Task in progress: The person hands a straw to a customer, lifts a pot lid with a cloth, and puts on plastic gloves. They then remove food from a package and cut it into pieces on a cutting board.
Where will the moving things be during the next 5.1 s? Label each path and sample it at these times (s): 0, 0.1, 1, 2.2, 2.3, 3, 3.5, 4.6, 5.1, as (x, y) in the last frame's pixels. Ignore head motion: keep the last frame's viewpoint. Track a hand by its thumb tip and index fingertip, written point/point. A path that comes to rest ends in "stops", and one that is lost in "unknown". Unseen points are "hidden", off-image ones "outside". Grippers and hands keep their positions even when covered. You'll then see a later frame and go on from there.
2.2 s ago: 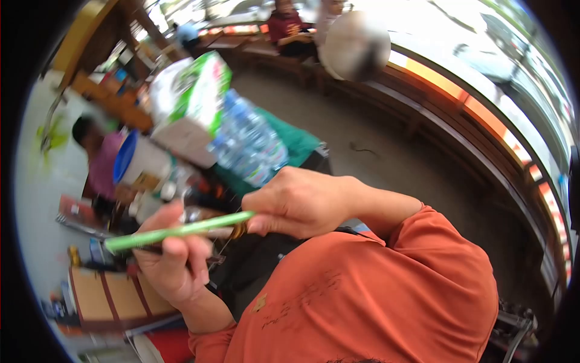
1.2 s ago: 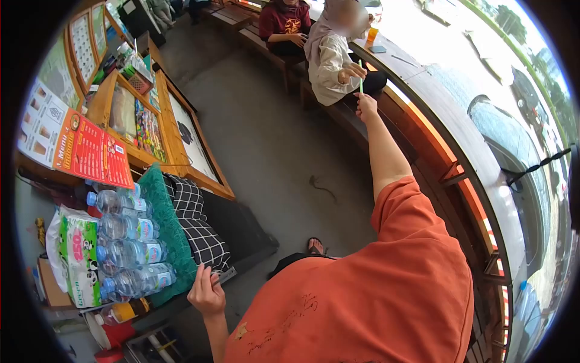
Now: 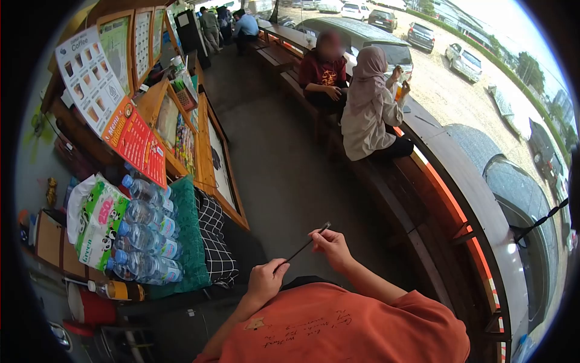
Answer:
black straw in clear wrapper: (301, 250) (304, 248) (290, 244) (275, 252) (279, 252) (285, 257) (282, 249) (282, 256) (286, 264)
left hand: (288, 263)/(284, 260) (287, 263)/(286, 259) (274, 257)/(273, 255) (244, 264)/(244, 264) (251, 268)/(250, 268) (257, 272)/(257, 275) (249, 264)/(250, 265) (251, 271)/(248, 269) (260, 290)/(258, 289)

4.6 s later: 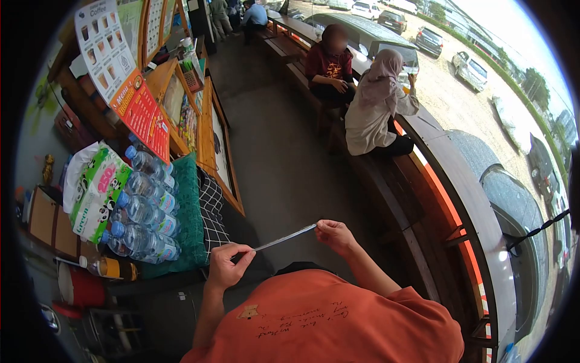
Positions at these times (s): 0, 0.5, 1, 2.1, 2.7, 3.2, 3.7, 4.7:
black straw in clear wrapper: (285, 238) (288, 245) (289, 239) (268, 250) (306, 235) (318, 235) (250, 249) hidden
left hand: (253, 250)/(250, 248) (261, 270)/(259, 269) (257, 259)/(256, 257) (243, 274)/(243, 274) (262, 248)/(259, 243) (281, 246)/(273, 222) (219, 252)/(218, 246) outside
right hand: (320, 220)/(317, 223) (318, 218)/(316, 220) (323, 216)/(321, 220) (296, 223)/(294, 226) (323, 219)/(321, 223) (330, 221)/(328, 225) (286, 234)/(284, 239) unknown

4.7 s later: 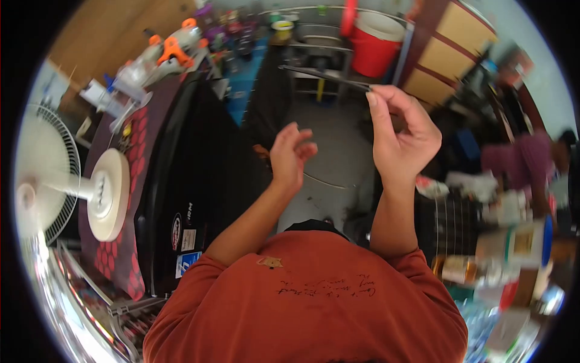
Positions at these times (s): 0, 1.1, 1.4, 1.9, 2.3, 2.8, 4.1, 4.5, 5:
black straw in clear wrapper: (326, 77) (179, 45) (187, 37) hidden hidden hidden hidden hidden hidden
left hand: (294, 129)/(295, 121) (267, 142)/(264, 142) (286, 124)/(282, 125) (284, 140)/(281, 141) (314, 96)/(311, 97) (357, 8)/(344, 4) (377, 26)/(379, 32) (386, 40)/(385, 44) (420, 61)/(418, 66)
right hand: (371, 93)/(377, 87) (188, 53)/(187, 54) (193, 40)/(193, 41) (192, 75)/(183, 71) (369, 92)/(372, 93) (411, 109)/(415, 115) (484, 124)/(485, 129) stops

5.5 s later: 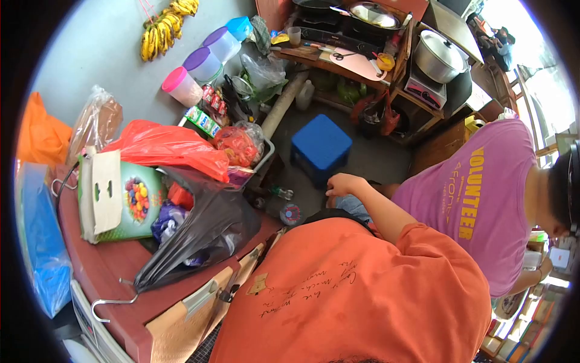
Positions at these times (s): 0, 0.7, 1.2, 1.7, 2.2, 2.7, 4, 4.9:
green checked cloth: (260, 34) (260, 34) (260, 34) (256, 32) (257, 24) (304, 7) (311, 55) (269, 24)
beige cloth: hidden hidden hidden hidden (257, 32) (257, 32) (257, 32) (262, 8)
left hand: (252, 255)/(255, 257) (297, 188)/(294, 195) (260, 15)/(258, 10) (249, 20)/(247, 16) (246, 18)/(245, 18) (251, 18)/(247, 14) (248, 17)/(245, 19) (250, 20)/(247, 19)
right hand: (328, 192)/(330, 185) (372, 122)/(374, 124) (377, 102)/(379, 106) (267, 24)/(271, 18) (257, 3)/(255, 3) outside (301, 24)/(302, 24) (268, 2)/(268, 5)

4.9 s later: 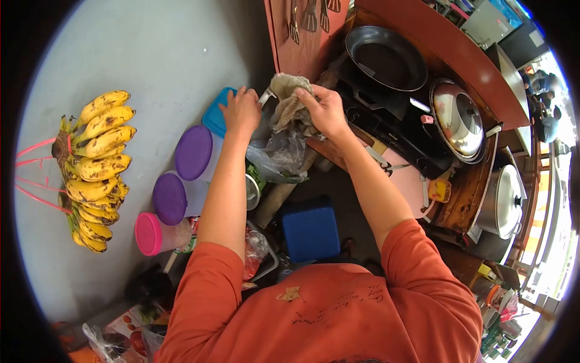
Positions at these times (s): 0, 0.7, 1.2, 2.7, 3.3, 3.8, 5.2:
green checked cloth: (295, 109) (501, 297) (527, 294) (516, 223) stops
beige cloth: (285, 89) (441, 233) (524, 226) (485, 199) (482, 205) (490, 205) (481, 202)
left hand: (258, 103)/(253, 99) (411, 239)/(431, 212) (547, 193)/(550, 189) (495, 203)/(489, 204) (498, 201)/(487, 206) (502, 208)/(496, 207) (493, 208)/(489, 212)
right hand: (299, 89)/(297, 92) (480, 251)/(469, 253) (525, 299)/(531, 297) (524, 204)/(522, 209) (520, 199)/(516, 200) (521, 201)/(518, 207) (522, 195)/(515, 201)

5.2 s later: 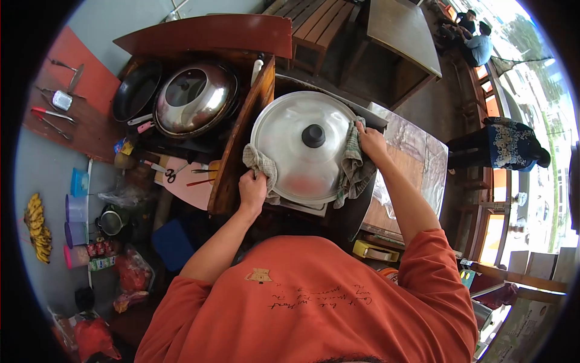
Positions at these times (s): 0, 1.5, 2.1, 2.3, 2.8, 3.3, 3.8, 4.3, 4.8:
green checked cloth: (354, 163) (353, 170) (349, 170) (352, 175) (398, 185) (465, 205) (440, 219) (423, 224) (417, 225)
beige cloth: (260, 165) (254, 168) (252, 163) (251, 164) (267, 134) (407, 113) (419, 148) (414, 156) (402, 158)
large aluminium pot with lid: (304, 147) (300, 154) (299, 153) (301, 154) (337, 144) (442, 154) (435, 182) (423, 188) (417, 192)
left hand: (263, 167)/(265, 175) (249, 168)/(251, 176) (250, 158)/(252, 169) (250, 160)/(253, 171) (268, 127)/(267, 145) (413, 108)/(396, 123) (423, 145)/(408, 147) (416, 155)/(404, 154) (402, 158)/(393, 155)
right hand: (358, 120)/(363, 135) (350, 126)/(352, 123) (350, 122)/(354, 135) (355, 123)/(359, 138) (421, 122)/(412, 138) (496, 162)/(481, 172) (467, 200)/(458, 207) (445, 210)/(441, 211) (439, 214)/(434, 215)

